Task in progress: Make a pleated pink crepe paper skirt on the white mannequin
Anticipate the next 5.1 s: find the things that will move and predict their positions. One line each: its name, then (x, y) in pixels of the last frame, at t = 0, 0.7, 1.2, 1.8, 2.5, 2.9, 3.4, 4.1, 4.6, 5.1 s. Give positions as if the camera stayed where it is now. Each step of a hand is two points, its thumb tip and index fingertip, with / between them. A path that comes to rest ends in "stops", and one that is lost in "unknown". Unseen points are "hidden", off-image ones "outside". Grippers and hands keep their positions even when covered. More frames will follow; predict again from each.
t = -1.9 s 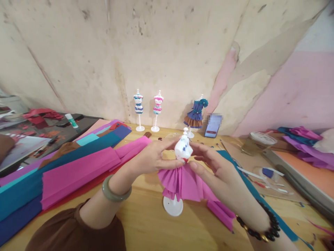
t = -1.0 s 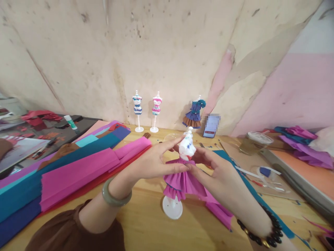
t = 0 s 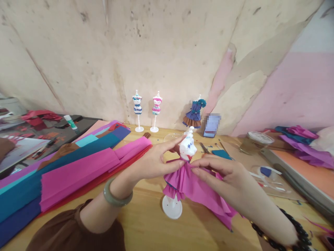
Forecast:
white mini mannequin on stand: (187, 153) (188, 154) (188, 154) (180, 146) (175, 142) (175, 142) (181, 148) (182, 149) (183, 150) (185, 151)
pleated pink crepe paper strip: (198, 188) (198, 187) (196, 187) (191, 171) (180, 160) (179, 161) (190, 182) (191, 184) stops
left hand: (185, 163)/(187, 135) (185, 165)/(187, 136) (189, 168)/(192, 139) (182, 153)/(183, 134) (176, 147)/(177, 127) (176, 147)/(178, 129) (181, 155)/(182, 152) (180, 159)/(182, 154) (180, 161)/(181, 158) (179, 161)/(183, 158)
right hand: (194, 169)/(188, 173) (192, 164)/(191, 170) (191, 164)/(192, 170) (186, 179)/(186, 157) (187, 173)/(179, 175) (187, 181)/(178, 180) (186, 159)/(186, 160) (185, 163)/(184, 167) (187, 165)/(182, 167) (188, 164)/(185, 170)

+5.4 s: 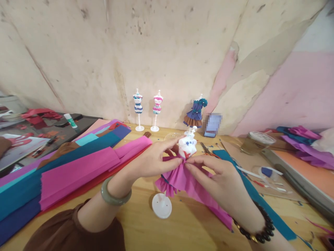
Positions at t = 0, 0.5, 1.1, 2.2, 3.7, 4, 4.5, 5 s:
left hand: (181, 161)/(184, 159) (184, 159)/(187, 159) (186, 158)/(188, 157) (184, 148)/(186, 143) (183, 156)/(188, 141) (183, 157)/(186, 155) (182, 159)/(188, 153) (182, 159)/(188, 150)
right hand: (188, 165)/(184, 168) (190, 163)/(191, 169) (189, 162)/(194, 169) (187, 159)/(195, 156) (192, 162)/(192, 164) (192, 163)/(189, 165) (191, 165)/(186, 168) (190, 168)/(187, 170)

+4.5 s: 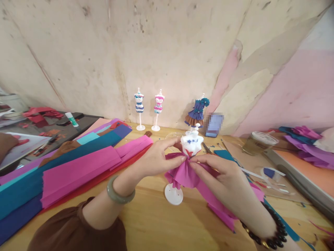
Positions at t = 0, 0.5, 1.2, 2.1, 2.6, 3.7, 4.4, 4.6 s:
left hand: (184, 158)/(190, 153) (184, 159)/(190, 150) (185, 163)/(192, 151) (188, 164)/(194, 152) (195, 166)/(197, 150) (191, 160)/(196, 151) (189, 157)/(191, 153) (188, 158)/(190, 154)
right hand: (194, 165)/(188, 168) (192, 167)/(189, 170) (195, 165)/(195, 171) (194, 163)/(191, 172) (197, 164)/(195, 172) (196, 162)/(197, 163) (196, 167)/(187, 168) (196, 165)/(189, 166)

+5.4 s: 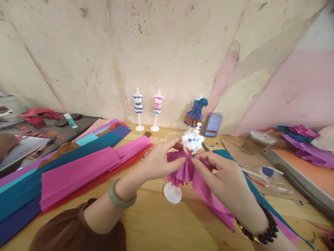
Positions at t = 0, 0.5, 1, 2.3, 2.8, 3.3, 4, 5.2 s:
left hand: (185, 159)/(189, 154) (190, 157)/(190, 148) (185, 152)/(186, 150) (183, 155)/(185, 142) (185, 156)/(191, 150) (188, 154)/(189, 151) (188, 157)/(191, 149) (185, 157)/(187, 146)
right hand: (195, 160)/(192, 165) (193, 161)/(191, 166) (190, 163)/(183, 160) (193, 161)/(189, 165) (191, 158)/(191, 163) (192, 159)/(191, 163) (192, 157)/(196, 164) (195, 162)/(189, 165)

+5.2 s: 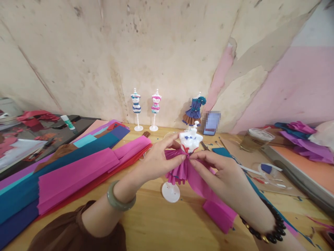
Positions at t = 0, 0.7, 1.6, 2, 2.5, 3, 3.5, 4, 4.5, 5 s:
left hand: (184, 157)/(185, 145) (184, 158)/(186, 142) (191, 160)/(188, 142) (188, 156)/(189, 146) (189, 161)/(189, 149) (188, 160)/(187, 150) (187, 160)/(183, 156) (189, 159)/(186, 156) (188, 159)/(190, 151) (188, 161)/(190, 152)

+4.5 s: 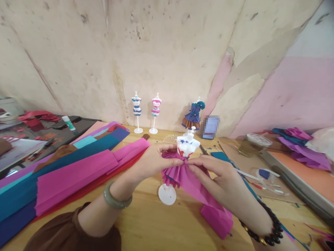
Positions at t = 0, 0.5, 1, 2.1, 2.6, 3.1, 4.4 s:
left hand: (186, 163)/(188, 155) (186, 165)/(188, 156) (189, 166)/(188, 158) (191, 168)/(190, 158) (187, 161)/(187, 152) stops
right hand: (190, 167)/(183, 168) (191, 164)/(188, 167) (192, 163)/(192, 169) (191, 162)/(191, 166) (190, 161)/(194, 164) (191, 165)/(185, 168) (193, 165)/(189, 167)

